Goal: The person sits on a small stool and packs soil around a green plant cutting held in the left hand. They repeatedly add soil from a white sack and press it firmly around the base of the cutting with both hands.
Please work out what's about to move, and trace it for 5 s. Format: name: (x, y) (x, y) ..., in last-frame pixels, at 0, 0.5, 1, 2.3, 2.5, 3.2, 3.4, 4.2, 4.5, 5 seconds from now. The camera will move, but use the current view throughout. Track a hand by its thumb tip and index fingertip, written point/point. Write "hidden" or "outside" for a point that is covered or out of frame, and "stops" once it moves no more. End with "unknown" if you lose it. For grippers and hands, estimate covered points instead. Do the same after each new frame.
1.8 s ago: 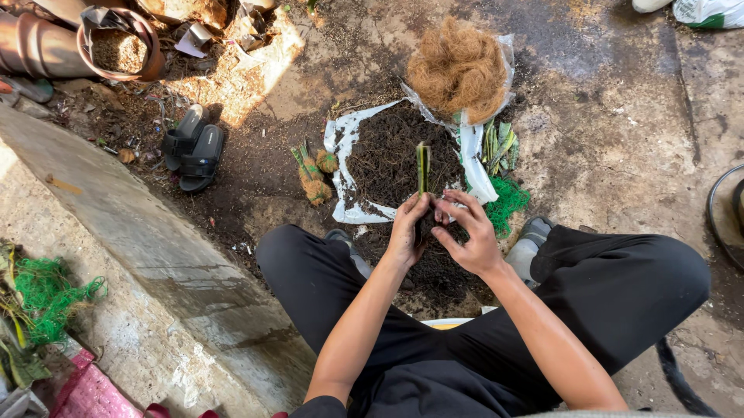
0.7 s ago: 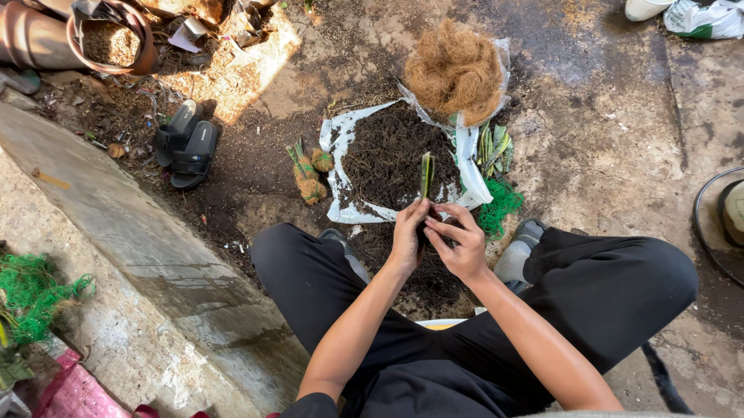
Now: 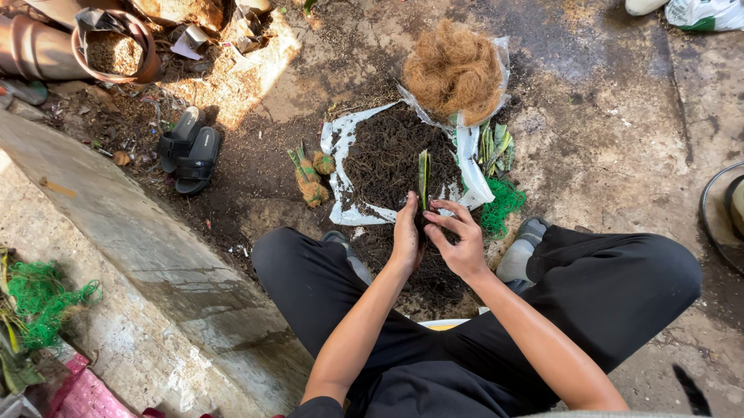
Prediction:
green plant cutting with soil ball: (423, 195) (420, 197) (417, 198) (425, 195) (420, 200) (414, 200) (391, 200) (370, 202) (370, 197) (383, 193)
left hand: (408, 195)/(428, 207) (407, 198)/(425, 211) (406, 190)/(425, 208) (414, 190)/(440, 199) (401, 192)/(432, 205) (399, 188)/(424, 211) (375, 193)/(406, 203) (359, 197)/(382, 202) (360, 194)/(381, 200) (371, 188)/(395, 197)
right hand: (430, 230)/(428, 216) (425, 236)/(422, 218) (425, 242)/(428, 212) (433, 236)/(437, 207) (430, 243)/(431, 212) (418, 244)/(416, 218) (431, 199)/(427, 175) (423, 207)/(419, 202) (415, 215)/(413, 204) (435, 191)/(438, 190)

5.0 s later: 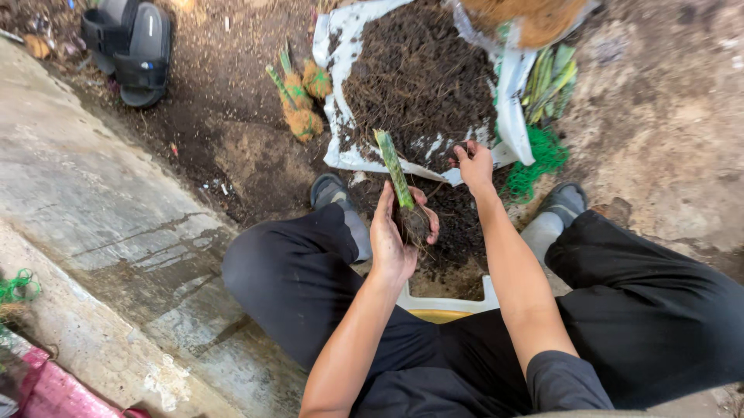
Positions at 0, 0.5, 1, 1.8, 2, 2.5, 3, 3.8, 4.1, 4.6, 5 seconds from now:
green plant cutting with soil ball: (402, 192) (448, 212) (478, 214) (477, 221) (468, 209) (474, 217) (479, 224) (461, 215) (457, 216) (471, 227) (474, 217)
clump of dark soil: (462, 153) (508, 174) hidden hidden hidden hidden hidden hidden hidden hidden hidden
left hand: (385, 183)/(418, 199) (436, 203)/(462, 212) (463, 201)/(483, 211) (460, 219)/(482, 229) (469, 219)/(477, 216) (471, 227)/(484, 230) (471, 234)/(492, 241) (458, 226)/(475, 235) (460, 223)/(470, 227) (465, 231)/(481, 238) (455, 222)/(474, 233)
right hand: (456, 145)/(459, 143) (499, 189)/(503, 162) (492, 257)/(487, 239) (496, 261)/(503, 244) (489, 265)/(484, 249) (489, 266)/(496, 247) (488, 269)/(478, 256) (475, 271)/(473, 256) (470, 285)/(469, 255) (474, 281)/(478, 277) (473, 264)/(488, 252)

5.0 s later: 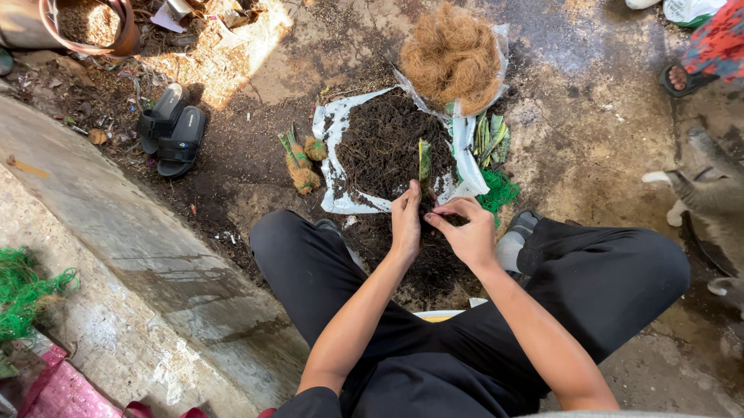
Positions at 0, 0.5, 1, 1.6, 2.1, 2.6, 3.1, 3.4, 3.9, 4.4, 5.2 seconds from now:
green plant cutting with soil ball: (424, 181) (410, 184) (401, 182) (431, 184) (450, 181) (424, 191) (469, 194) (449, 192) (417, 179) (414, 184) (462, 200)
left hand: (411, 184)/(430, 201) (401, 173)/(420, 189) (395, 177)/(410, 194) (415, 187)/(433, 181) (402, 186)/(450, 196) (391, 190)/(430, 189) (475, 230)/(453, 189) (435, 203)/(430, 173) (383, 179)/(416, 197) (383, 191)/(421, 196) (458, 211)/(444, 175)
right hand: (430, 217)/(439, 206) (431, 224)/(434, 208) (419, 232)/(412, 222) (424, 220)/(416, 202) (424, 224)/(427, 208) (441, 218)/(437, 182) (468, 191)/(452, 179) (467, 186)/(440, 189) (418, 222)/(417, 193) (417, 218)/(415, 190) (469, 190)/(451, 201)

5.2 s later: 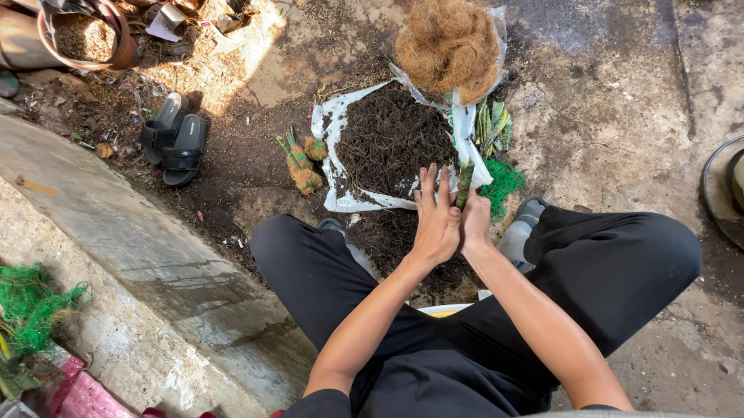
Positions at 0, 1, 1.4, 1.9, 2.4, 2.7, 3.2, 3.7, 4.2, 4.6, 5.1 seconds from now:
green plant cutting with soil ball: (463, 194) (399, 181) (399, 183) (398, 182) (408, 184) (407, 185) (425, 180) (422, 183) (437, 183) (448, 184) (410, 179)
left hand: (458, 205)/(442, 169) (385, 173)/(415, 196) (384, 174)/(413, 195) (385, 170)/(410, 192) (397, 174)/(417, 194) (397, 174)/(412, 187) (404, 182)/(435, 183) (413, 184)/(441, 184) (438, 193)/(417, 165) (446, 199)/(432, 169) (416, 183)/(418, 187)
right hand: (471, 183)/(453, 195) (416, 218)/(415, 205) (415, 216)/(414, 206) (414, 226)/(414, 209) (422, 215)/(423, 208) (420, 214)/(421, 207) (423, 212)/(416, 194) (458, 177)/(451, 154) (445, 182)/(431, 190) (454, 183)/(438, 188) (441, 188)/(433, 161)

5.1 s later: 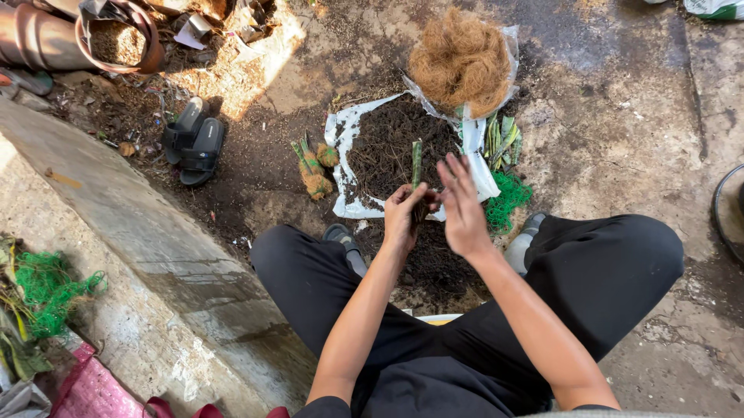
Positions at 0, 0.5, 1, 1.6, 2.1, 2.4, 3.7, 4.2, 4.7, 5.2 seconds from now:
green plant cutting with soil ball: (416, 183) (431, 175) (424, 178) (458, 186) (397, 180) (403, 184) (409, 187) (405, 189) (408, 188) (454, 187)
left hand: (422, 187)/(424, 192) (406, 183)/(436, 194) (404, 188)/(427, 195) (453, 206)/(440, 171) (390, 179)/(409, 186) (388, 175)/(412, 189) (397, 182)/(419, 201) (394, 186)/(412, 199) (391, 188)/(416, 195) (452, 208)/(442, 177)
right hand: (445, 192)/(439, 166) (420, 215)/(421, 191) (414, 211)/(416, 194) (460, 181)/(441, 180) (423, 203)/(421, 176) (415, 216)/(411, 201) (410, 221)/(410, 187) (404, 221)/(399, 206) (409, 214)/(402, 194) (461, 187)/(442, 188)

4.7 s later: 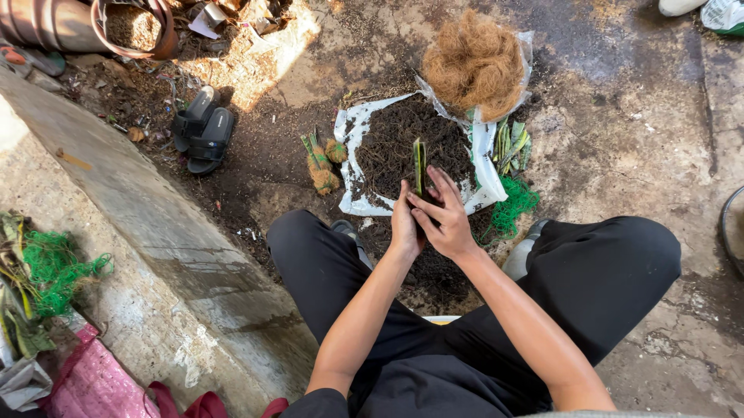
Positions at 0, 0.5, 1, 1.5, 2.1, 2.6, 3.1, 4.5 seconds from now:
green plant cutting with soil ball: (420, 183) (465, 185) (420, 171) (407, 180) (415, 175) (425, 169) (434, 178) (440, 182)
left hand: (402, 182)/(427, 191) (463, 205)/(453, 174) (399, 177)/(431, 175) (399, 183)/(417, 178) (396, 172)/(417, 185) (409, 168)/(426, 180) (422, 173)/(440, 186) (426, 185)/(442, 198)
right hand: (419, 209)/(413, 188) (471, 186)/(452, 186) (443, 208)/(438, 172) (471, 167)/(474, 148) (450, 240)/(454, 230) (443, 224)/(452, 204) (438, 235)/(441, 230) (438, 206)/(432, 190)

